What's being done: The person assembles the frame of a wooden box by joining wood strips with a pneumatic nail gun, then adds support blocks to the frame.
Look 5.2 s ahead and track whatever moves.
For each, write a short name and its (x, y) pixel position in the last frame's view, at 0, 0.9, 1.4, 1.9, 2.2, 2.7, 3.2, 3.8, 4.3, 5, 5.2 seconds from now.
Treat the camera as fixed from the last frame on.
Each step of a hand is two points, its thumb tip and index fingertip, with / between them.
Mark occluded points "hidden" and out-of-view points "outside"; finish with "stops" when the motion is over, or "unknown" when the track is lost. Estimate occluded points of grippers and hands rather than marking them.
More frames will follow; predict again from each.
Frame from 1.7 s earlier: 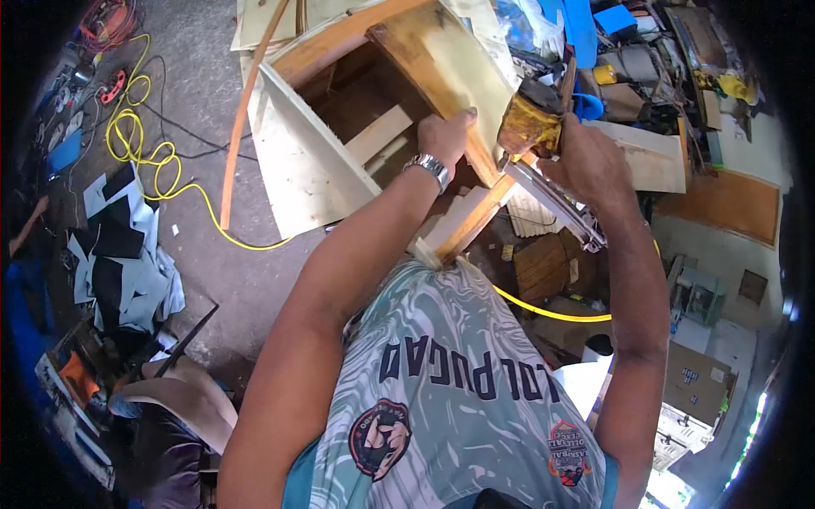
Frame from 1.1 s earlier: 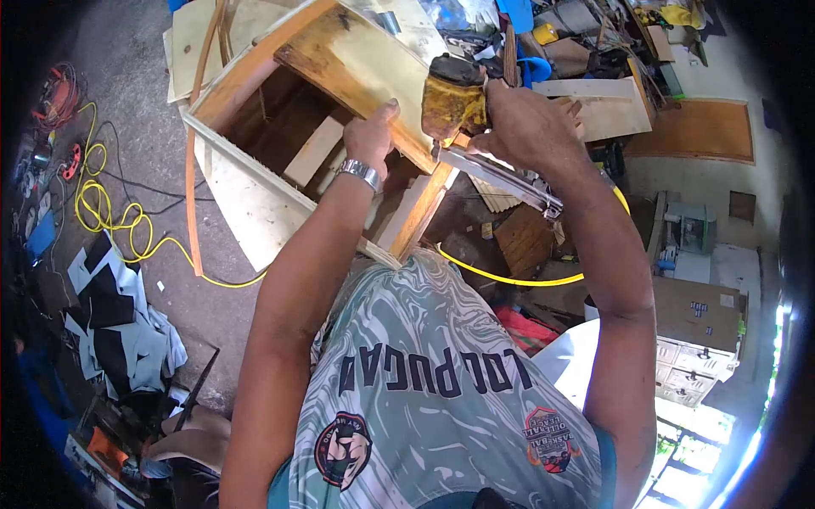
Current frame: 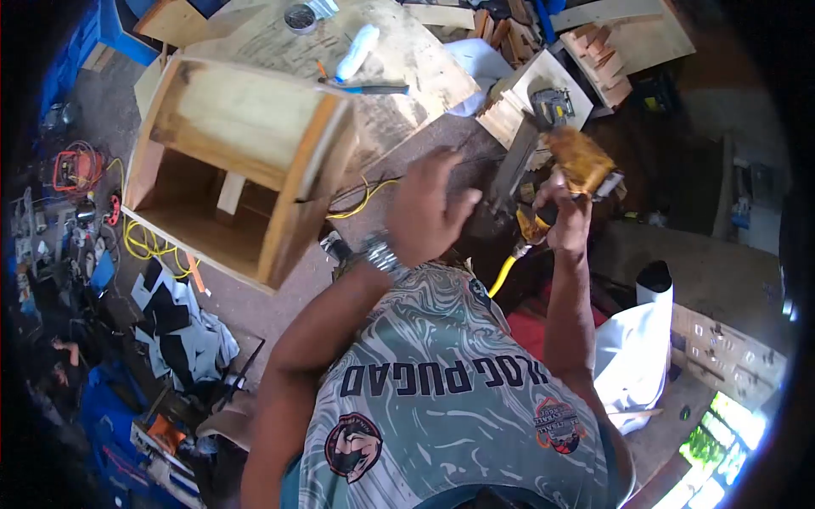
yellow pneumatic nail gun: (567, 172) (552, 48) (461, 11) (474, 29) (488, 33) (499, 48) (553, 40) (643, 105) (640, 120) stops
strip of nails: hidden hidden hidden hidden (321, 11) (313, 21) (439, 7) (626, 68) (650, 86) (615, 100) (638, 100)
left hand: (466, 187)/(452, 149) (502, 82)/(491, 58) (440, 54)/(424, 50) outside/(311, 1) (313, 7)/(298, 6) (305, 16)/(296, 13) (438, 1)/(435, 3) (626, 58)/(621, 58) (653, 79)/(649, 79) (616, 98)/(611, 92) (636, 96)/(634, 90)
right hand: (559, 178)/(553, 175) (557, 47)/(543, 50) (466, 7)/(460, 14) (475, 27)/(473, 37) (487, 33)/(486, 39) (497, 48)/(497, 53) (556, 42)/(547, 44) (650, 111)/(635, 103) (645, 124)/(634, 120) (644, 126)/(633, 124) (643, 124)/(629, 119)

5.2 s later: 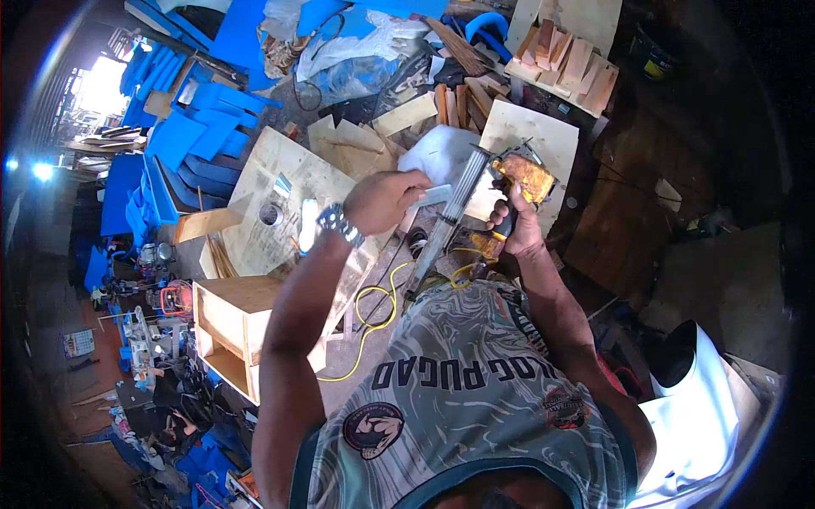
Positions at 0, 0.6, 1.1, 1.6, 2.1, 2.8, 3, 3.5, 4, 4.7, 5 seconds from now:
yellow pneumatic nail gun: (509, 185) (512, 182) (513, 180) (508, 183) (527, 178) (484, 169) (464, 154) (455, 152) (489, 135) (488, 143) (487, 105)
strip of nails: (433, 196) (456, 170) (474, 174) (468, 175) hidden hidden hidden hidden hidden hidden hidden
left hand: (418, 199)/(421, 186) (452, 168)/(457, 158) (471, 186)/(474, 178) (461, 184)/(470, 172) (407, 216)/(409, 201) (406, 202)/(405, 181) (371, 216)/(367, 194) (345, 199)/(346, 167) (309, 202)/(333, 177) (368, 151)/(378, 143) (380, 167)/(381, 170)
right hand: (518, 185)/(502, 189) (515, 186)/(499, 188) (514, 185)/(500, 191) (510, 186)/(492, 187) (537, 178)/(517, 184) (486, 170)/(471, 182) (465, 156)/(451, 172) (452, 154)/(441, 166) (493, 135)/(478, 152) (491, 140)/(479, 145) (479, 112)/(484, 118)

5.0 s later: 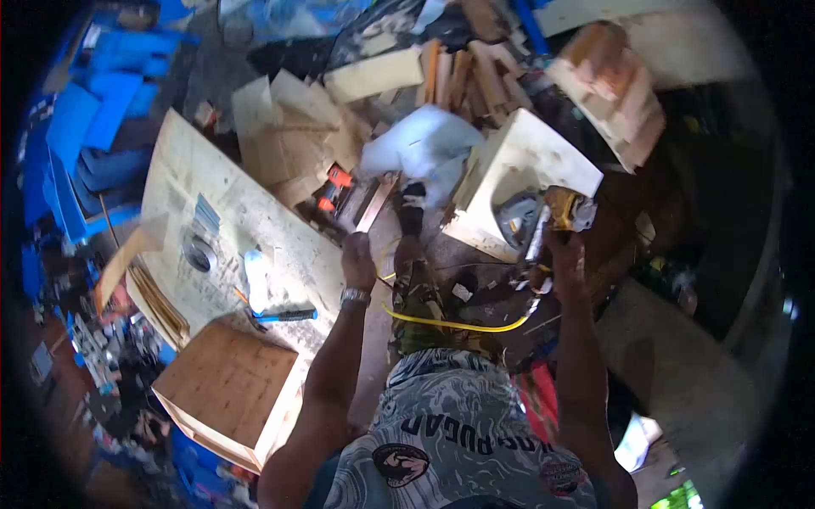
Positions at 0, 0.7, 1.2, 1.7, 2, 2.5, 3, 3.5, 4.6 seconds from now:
yellow pneumatic nail gun: (560, 216) (541, 168) (526, 149) (521, 146) (523, 145) (519, 142) (520, 140) (523, 138) (522, 145)
rectangular plywood panel: (374, 74) (374, 74) (374, 74) (374, 74) (376, 73) (394, 95) stops
left hand: (363, 237)/(361, 233) (396, 235)/(388, 241) (379, 151)/(371, 147) (405, 98)/(398, 97) (407, 57)/(389, 47) (397, 68)/(391, 63) (387, 45)/(369, 34) (384, 53)/(371, 38) (476, 51)/(481, 47)
right hand: (548, 230)/(546, 228) (533, 163)/(545, 181) (518, 156)/(521, 164) (515, 151)/(518, 156) (516, 151)/(520, 155) (513, 148)/(516, 152) (509, 144)/(512, 150) (507, 140)/(513, 148) (505, 146)/(516, 156)

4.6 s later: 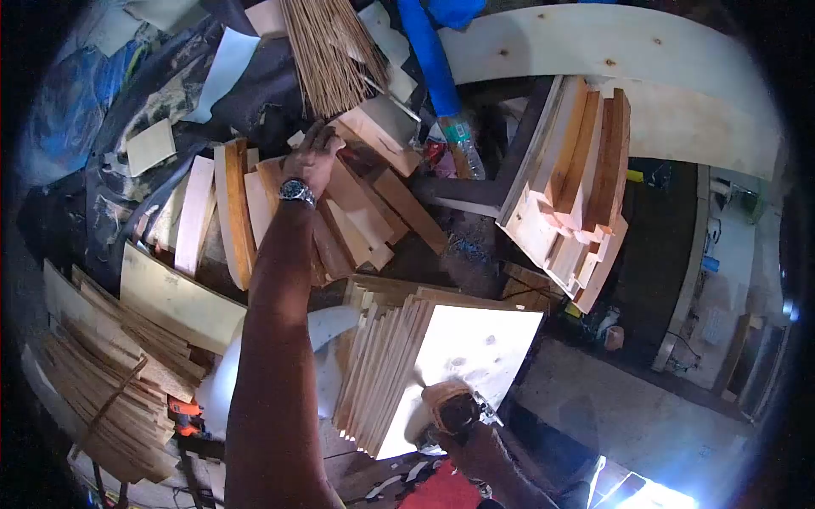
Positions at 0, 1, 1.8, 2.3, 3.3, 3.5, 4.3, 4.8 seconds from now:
yellow pneumatic nail gun: (455, 407) (445, 419) outside outside outside outside hidden outside
pale flat wood strip: (388, 120) (207, 472) outside outside hidden hidden hidden hidden
left hand: (324, 148)/(333, 134) (137, 480)/(153, 469) outside outside unknown
right hand: (434, 438)/(446, 422) (431, 435)/(439, 425) outside outside outside outside unknown

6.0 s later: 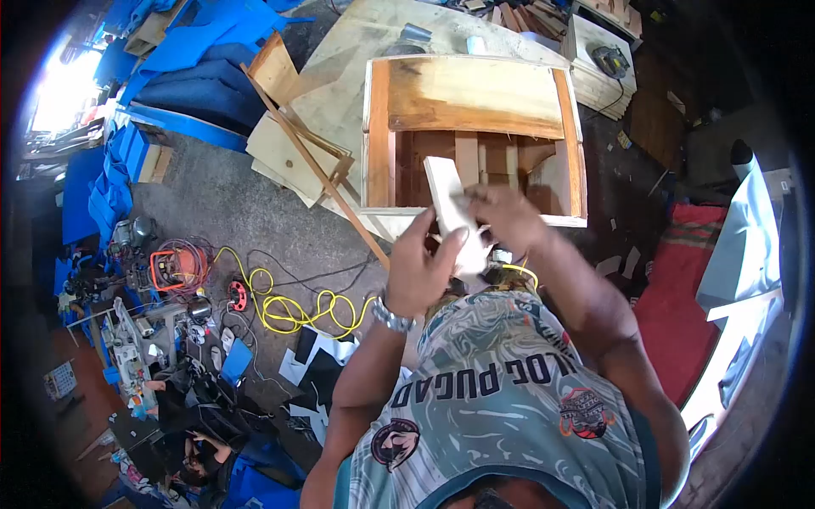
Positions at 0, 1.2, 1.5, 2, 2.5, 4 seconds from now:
yellow pneumatic nail gun: (490, 265) (490, 265) (490, 265) (490, 265) (490, 265) (461, 249)
wooden box frame: (471, 137) (478, 135) (476, 135) (475, 136) (473, 137) (458, 169)
pale flat wood strip: (453, 214) (393, 143) (396, 142) (395, 142) (391, 141) (384, 175)
left hand: (458, 231)/(451, 213) (398, 145)/(366, 143) (401, 144)/(366, 140) (406, 145)/(362, 134) (411, 138)/(367, 135) (408, 141)/(357, 134)
right hand: (459, 204)/(458, 209) (403, 120)/(396, 110) (421, 102)/(402, 103) (423, 98)/(400, 95) (429, 102)/(413, 98) (450, 266)/(449, 261)

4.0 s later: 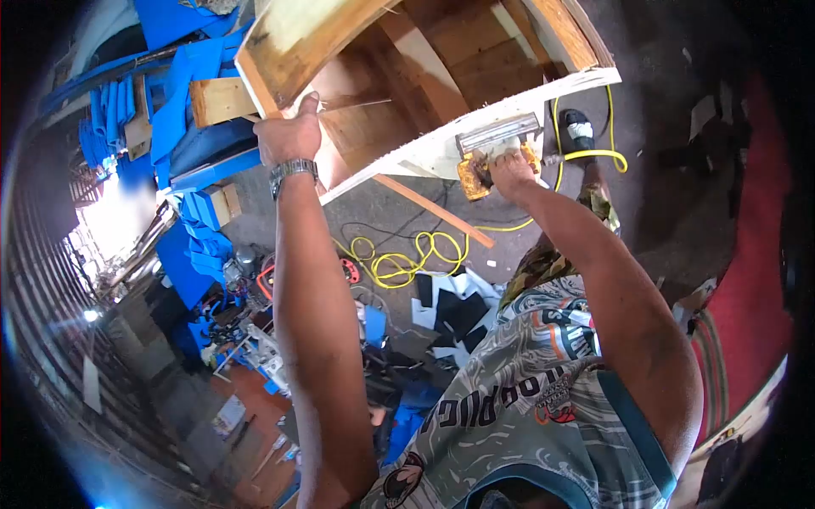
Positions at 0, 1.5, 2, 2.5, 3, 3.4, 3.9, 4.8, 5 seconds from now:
yellow pneumatic nail gun: (486, 165) (426, 67) (419, 68) (406, 74) (398, 77) (395, 85) (394, 89) (380, 93) (380, 96)
wooden box frame: (414, 76) (382, 46) (383, 54) (377, 49) (371, 36) (375, 29) (367, 41) (366, 43) (357, 47)
pale flat wood strip: (325, 146) (298, 110) hidden hidden hidden hidden hidden hidden hidden
left hand: (318, 97)/(272, 130) (300, 103)/(268, 128) (303, 105)/(272, 130) (296, 115)/(270, 131) (294, 117)/(273, 126) (296, 117)/(273, 126) (295, 130)/(276, 130) (262, 178)/(267, 174) (258, 181)/(265, 178)
right hand: (500, 181)/(498, 174) (390, 10)/(391, 25) (372, 29)/(367, 48) (346, 49)/(347, 64) (334, 56)/(339, 69) (334, 60)/(342, 72) (337, 61)/(345, 72) (331, 57)/(338, 72) (323, 61)/(335, 72)

